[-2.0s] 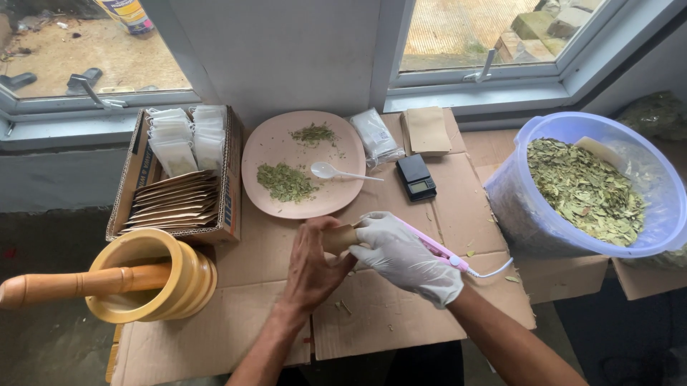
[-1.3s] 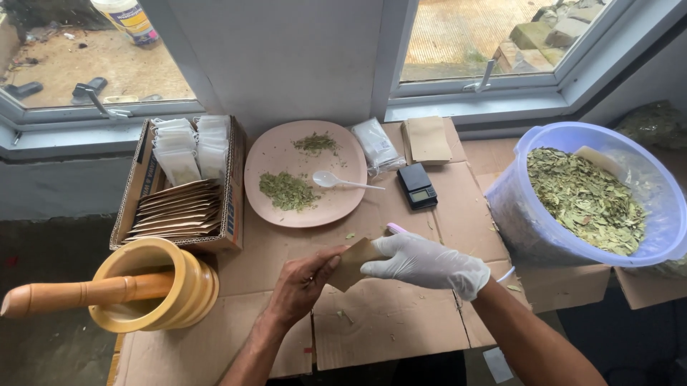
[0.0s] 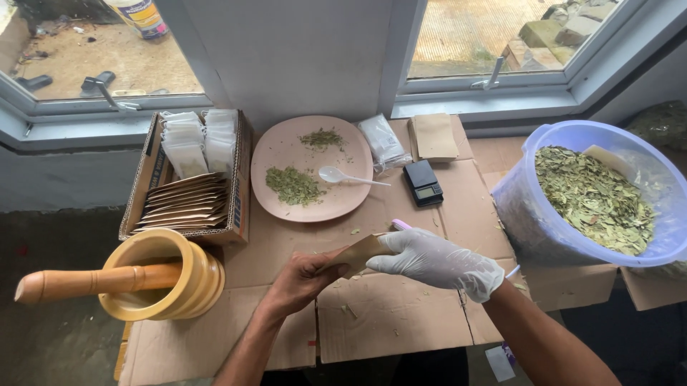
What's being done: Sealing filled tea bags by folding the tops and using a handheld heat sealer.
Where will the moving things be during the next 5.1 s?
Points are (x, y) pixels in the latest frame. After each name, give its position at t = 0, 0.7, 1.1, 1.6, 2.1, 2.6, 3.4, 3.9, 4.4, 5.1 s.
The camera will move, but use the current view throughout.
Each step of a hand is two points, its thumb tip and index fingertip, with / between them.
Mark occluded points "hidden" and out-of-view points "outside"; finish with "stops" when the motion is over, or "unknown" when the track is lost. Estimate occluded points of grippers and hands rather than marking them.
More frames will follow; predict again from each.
brown paper pouch: (357, 255) (348, 247) (349, 245) (348, 247) (349, 263) (350, 261) (344, 260) (348, 266) (345, 265) (345, 261)
left hand: (347, 270)/(358, 251) (338, 267)/(341, 274) (338, 265)/(341, 273) (341, 265)/(350, 260) (347, 254)/(329, 276) (342, 248)/(337, 273) (340, 240)/(352, 254) (340, 248)/(352, 247) (344, 249)/(350, 246) (338, 245)/(343, 251)
right hand: (369, 262)/(356, 275) (386, 244)/(388, 209) (373, 240)/(358, 219) (376, 244)/(371, 240) (366, 252)/(360, 240) (365, 240)/(366, 215) (364, 256)/(357, 245) (366, 255)/(365, 254) (358, 260)/(360, 257) (348, 251)/(354, 234)

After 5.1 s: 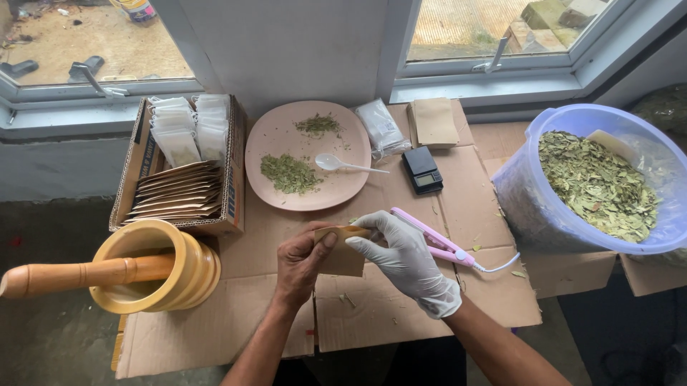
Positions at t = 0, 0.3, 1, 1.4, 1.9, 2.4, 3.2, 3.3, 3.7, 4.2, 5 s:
brown paper pouch: (343, 251) (350, 259) (356, 275) (353, 278) (359, 271) (364, 274) (352, 249) (351, 252) (334, 246) (338, 243) (357, 260)
pink handheld heat sealer: (432, 238) (432, 238) (432, 238) (432, 238) (432, 238) (432, 238) (432, 238) (432, 238) (419, 237) (419, 232) (392, 242)
left hand: (336, 235)/(341, 241) (345, 239)/(346, 233) (345, 245)/(352, 231) (339, 245)/(344, 238) (340, 246)/(347, 239) (348, 236)/(354, 229) (341, 234)/(348, 230) (350, 243)/(353, 239) (334, 240)/(333, 232) (341, 248)/(338, 231) (363, 261)/(362, 248)
right hand: (347, 241)/(352, 223) (352, 235)/(356, 231) (366, 244)/(356, 234) (374, 246)/(361, 241) (367, 241)/(363, 230) (376, 229)/(377, 236) (375, 228)/(375, 234) (374, 228)/(375, 234) (410, 257)/(431, 214) (415, 252)/(424, 219) (383, 259)/(387, 238)

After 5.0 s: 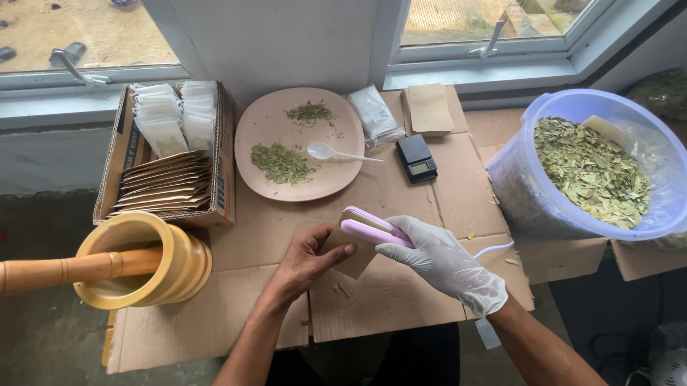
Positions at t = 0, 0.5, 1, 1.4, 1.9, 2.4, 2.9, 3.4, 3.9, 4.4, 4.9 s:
pink handheld heat sealer: (384, 232) (383, 232) (381, 233) (381, 233) (381, 232) (376, 223) (376, 223) (375, 222) (374, 222) (374, 223) (415, 197)
left hand: (357, 250)/(356, 237) (360, 253)/(359, 239) (359, 255)/(359, 248) (362, 256)/(361, 248) (361, 256)/(357, 251) (356, 242)/(354, 245) (355, 244)/(355, 243) (354, 242)/(353, 242) (353, 239)/(354, 243) (350, 236)/(353, 242) (337, 235)/(343, 245)
right hand: (377, 248)/(381, 227) (380, 246)/(381, 232) (378, 244)/(382, 235) (377, 244)/(380, 236) (376, 241)/(380, 235) (372, 229)/(373, 229) (370, 227)/(373, 229) (372, 228)/(374, 230) (371, 226)/(374, 228) (369, 224)/(371, 222) (407, 209)/(419, 179)

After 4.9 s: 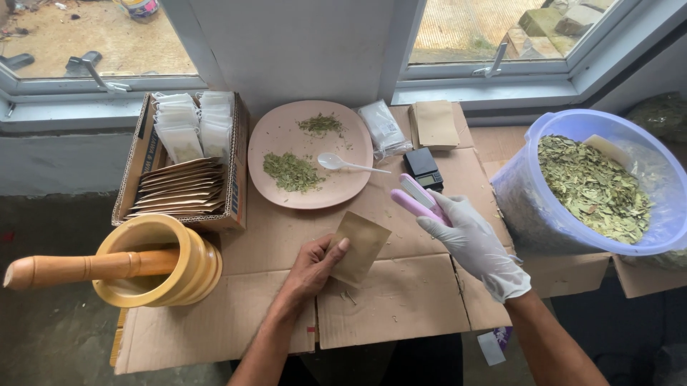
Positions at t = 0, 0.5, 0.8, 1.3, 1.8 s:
brown paper pouch: (359, 249) (344, 233) (350, 227) (356, 234) (357, 263)
pink handheld heat sealer: (424, 208) (419, 227) (428, 232) stops
left hand: (347, 243)/(352, 253) (323, 224)/(346, 226) (327, 223)/(350, 217) (341, 244)/(313, 199) (326, 256)/(345, 260)
right hand: (416, 219)/(427, 191) (410, 246)/(421, 218) (382, 253)/(388, 211) (373, 254)/(374, 235) (364, 263)/(366, 257)

